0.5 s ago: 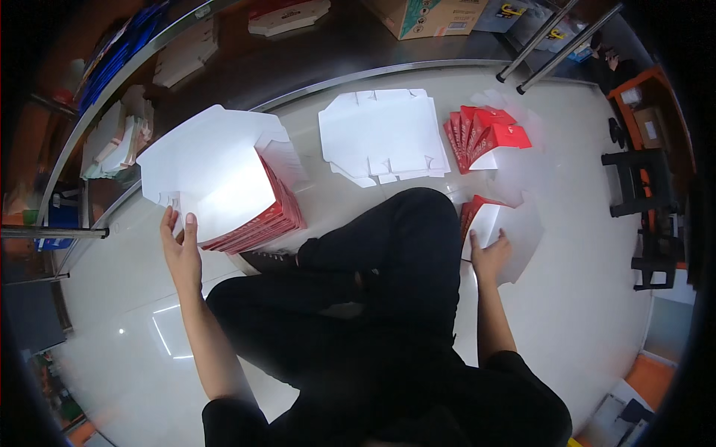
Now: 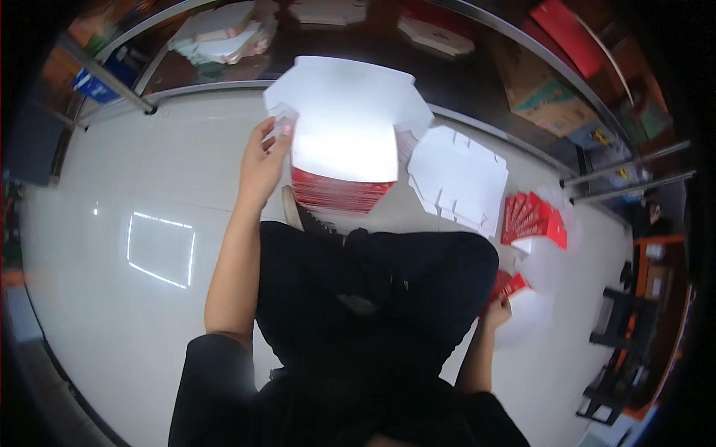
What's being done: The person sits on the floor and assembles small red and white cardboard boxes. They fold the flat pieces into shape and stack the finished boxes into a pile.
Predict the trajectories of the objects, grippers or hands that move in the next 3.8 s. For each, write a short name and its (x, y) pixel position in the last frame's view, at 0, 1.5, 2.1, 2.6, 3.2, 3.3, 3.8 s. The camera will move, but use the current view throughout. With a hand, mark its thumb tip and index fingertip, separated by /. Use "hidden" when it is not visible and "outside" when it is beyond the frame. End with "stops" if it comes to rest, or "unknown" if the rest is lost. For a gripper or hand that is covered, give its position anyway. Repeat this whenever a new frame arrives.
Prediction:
red and white cardboard box: (519, 306) (347, 107) (349, 124) (350, 131) stops
left hand: (287, 129)/(271, 120) (291, 150)/(284, 156) (379, 125)/(337, 126) (386, 147)/(365, 144) (371, 156)/(355, 143) stops
right hand: (504, 291)/(501, 295) (413, 158)/(412, 147) (388, 190)/(396, 162) (385, 199)/(389, 184) (378, 197)/(388, 181) (376, 199)/(386, 182) (378, 203)/(384, 198)

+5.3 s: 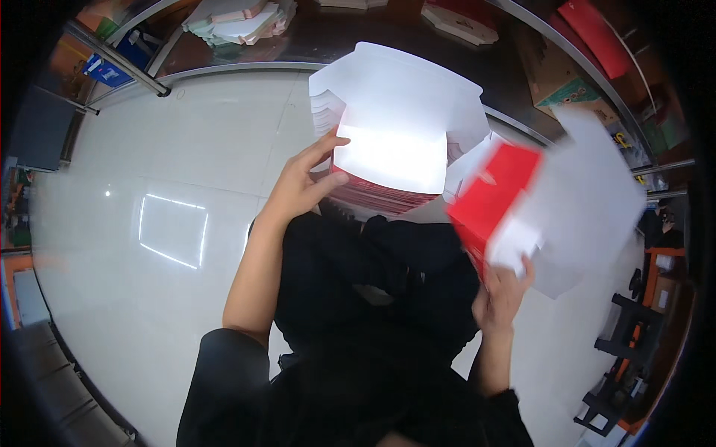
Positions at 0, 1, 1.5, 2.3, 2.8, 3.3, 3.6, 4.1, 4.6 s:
tall stack of nested red and white boxes: (387, 184) (387, 184) (387, 184) (387, 184) (387, 184) (387, 184) (387, 184) (370, 155) (374, 162)
red and white cardboard box: (534, 207) (401, 101) (407, 115) (409, 119) (398, 120) (387, 127) (402, 117) (379, 120) (384, 145)
left hand: (344, 178)/(341, 135) (330, 127)/(325, 128) (432, 127)/(386, 124) (419, 130)/(407, 124) (419, 135)/(408, 125) (419, 142)/(394, 142) (349, 97)/(326, 98) (331, 120)/(325, 119) (311, 133)/(330, 135)
right hand: (490, 278)/(486, 265) (454, 155)/(453, 148) (426, 171)/(431, 156) (424, 192)/(428, 185) (417, 194)/(422, 187) (433, 182)/(432, 173) (421, 161)/(432, 133) (416, 158)/(428, 138) (413, 177)/(415, 162)

